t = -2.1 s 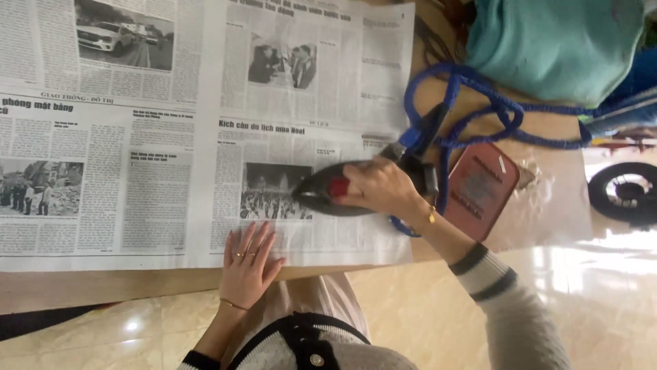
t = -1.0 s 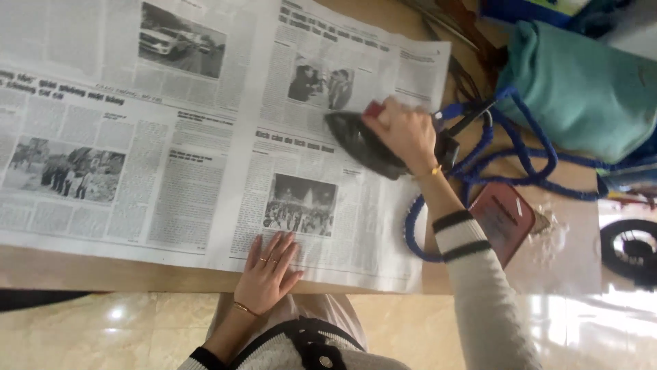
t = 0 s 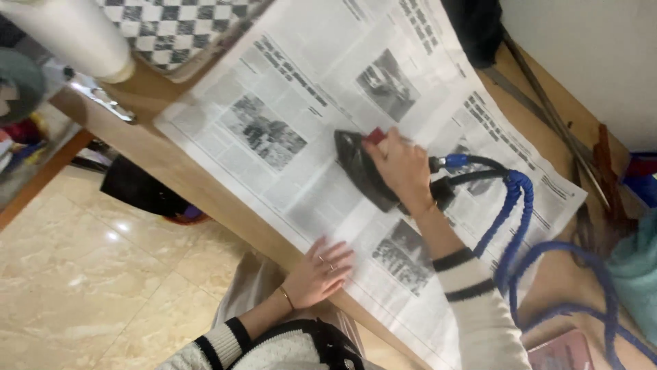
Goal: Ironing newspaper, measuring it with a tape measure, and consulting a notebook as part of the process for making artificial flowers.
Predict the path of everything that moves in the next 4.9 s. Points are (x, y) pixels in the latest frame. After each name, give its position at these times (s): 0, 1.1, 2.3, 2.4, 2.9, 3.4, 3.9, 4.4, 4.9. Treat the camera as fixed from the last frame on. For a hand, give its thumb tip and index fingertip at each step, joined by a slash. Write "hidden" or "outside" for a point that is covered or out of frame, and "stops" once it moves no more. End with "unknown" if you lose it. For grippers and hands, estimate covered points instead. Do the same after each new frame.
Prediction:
black iron with red handle: (382, 170) (225, 140) (317, 144) (333, 120) (310, 191) (366, 110) (330, 156) (301, 73) (242, 111)
blue wrapped iron cord: (529, 252) (385, 167) (447, 196) (451, 199) (451, 198) (478, 197) (462, 194) (436, 170) (404, 156)
left hand: (346, 285)/(354, 269) (234, 220)/(240, 213) (258, 222)/(251, 196) (270, 227)/(258, 191) (268, 211)/(252, 175) (279, 214)/(272, 178) (252, 191)/(235, 155) (243, 175)/(219, 147) (240, 179)/(211, 149)
right hand: (363, 146)/(387, 145) (178, 126)/(206, 107) (294, 114)/(320, 125) (310, 91)/(334, 102) (279, 177)/(308, 162) (343, 71)/(366, 77) (302, 137)/(329, 135) (269, 37)/(294, 42) (186, 85)/(221, 71)

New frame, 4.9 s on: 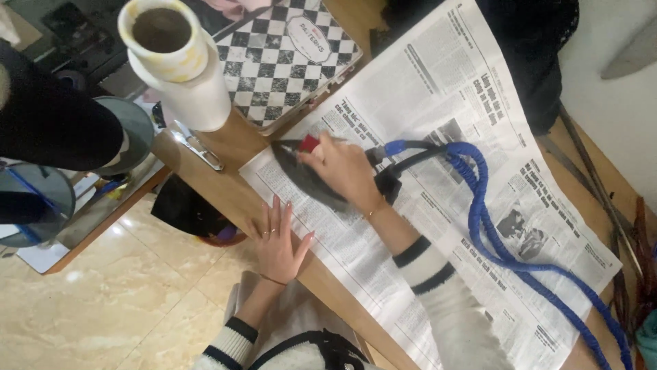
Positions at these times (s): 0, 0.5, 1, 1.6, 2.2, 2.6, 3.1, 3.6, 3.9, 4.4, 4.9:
black iron with red handle: (328, 174) (306, 182) (363, 243) (496, 253) (486, 295) (498, 328) (524, 325) (524, 325) (524, 325) (524, 325) (535, 297)
blue wrapped iron cord: (493, 242) (485, 246) (539, 273) (609, 277) (622, 301) (644, 330) (621, 299) stops
left hand: (314, 233)/(290, 203) (310, 232)/(283, 206) (311, 234)/(282, 205) (400, 328)/(415, 286) (437, 351)/(453, 337) (467, 369)/(477, 361) outside outside outside outside/(454, 369) outside/(442, 351)
right hand: (293, 154)/(317, 137) (273, 173)/(296, 152) (341, 242)/(361, 228) (496, 231)/(511, 230) (480, 283)/(505, 288) (497, 325)/(525, 322) outside outside outside (599, 365)/outside (533, 279)/(552, 282)

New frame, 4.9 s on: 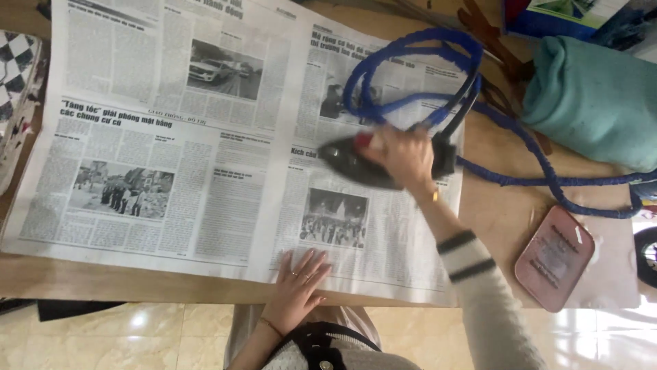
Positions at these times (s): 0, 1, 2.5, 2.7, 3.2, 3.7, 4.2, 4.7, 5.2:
black iron with red handle: (383, 158) (431, 270) (646, 281) (631, 287) (639, 292) stops
blue wrapped iron cord: (452, 103) (479, 146) (534, 175) (529, 181) (527, 184) (523, 183) (509, 180) (608, 109) (596, 168)
left hand: (324, 298)/(332, 264) (330, 291)/(338, 270) (366, 297)/(368, 256) (364, 295)/(366, 254) (365, 291)/(367, 254) (368, 290)/(367, 257) (341, 280)/(328, 254) stops
right hand: (362, 144)/(383, 135) (408, 291)/(433, 271) (618, 255)/(613, 258) (614, 274)/(620, 274) (628, 290)/(639, 264) (503, 197)/(509, 188) (518, 157)/(522, 155) outside (438, 187)/(464, 161)

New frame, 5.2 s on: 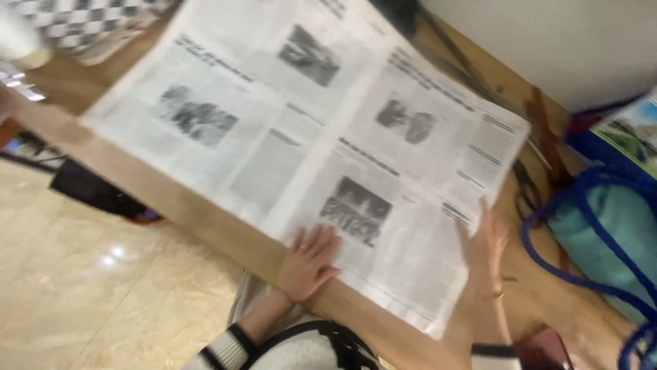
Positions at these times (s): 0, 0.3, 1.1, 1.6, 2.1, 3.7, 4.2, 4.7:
left hand: (340, 271)/(341, 238) (312, 257)/(312, 223) (245, 190)/(235, 158) (404, 309)/(416, 275) (416, 309)/(426, 279) (442, 337)/(446, 310) (443, 338)/(443, 312) (362, 356)/(362, 325)
right hand: (460, 219)/(493, 204) (403, 242)/(421, 224) (406, 283)/(426, 267) (543, 366)/(568, 356) outside unknown

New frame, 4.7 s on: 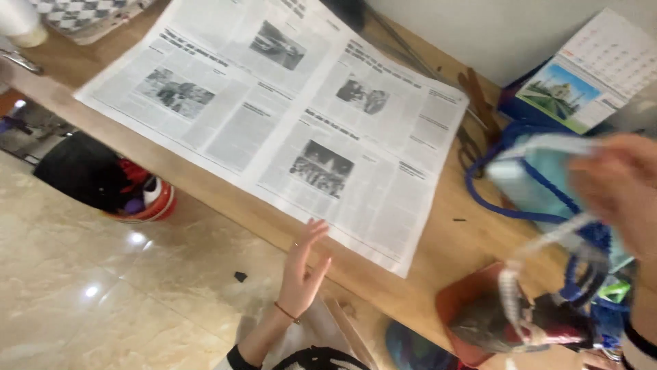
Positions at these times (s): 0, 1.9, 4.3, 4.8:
white tape measure: hidden (336, 130) (207, 148) (196, 137)
left hand: (333, 255)/(331, 228) (284, 11)/outside outside unknown

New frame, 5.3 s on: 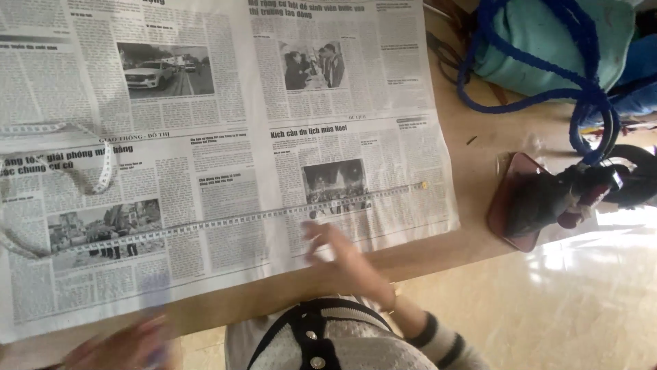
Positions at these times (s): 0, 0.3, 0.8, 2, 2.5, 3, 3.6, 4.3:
blue pen: hidden (346, 277) (320, 264) (247, 212) (247, 209) (245, 209) (256, 226) (256, 226)
black and white checkered notebook: outside outside outside outside outside outside (90, 163) (247, 121)
right hand: (311, 255)/(309, 225) (315, 272)/(301, 255) (307, 254)/(294, 242) (251, 233)/(264, 202) (248, 229)/(259, 200) (248, 229)/(254, 200) (141, 180)/(177, 128) (272, 113)/(275, 109)

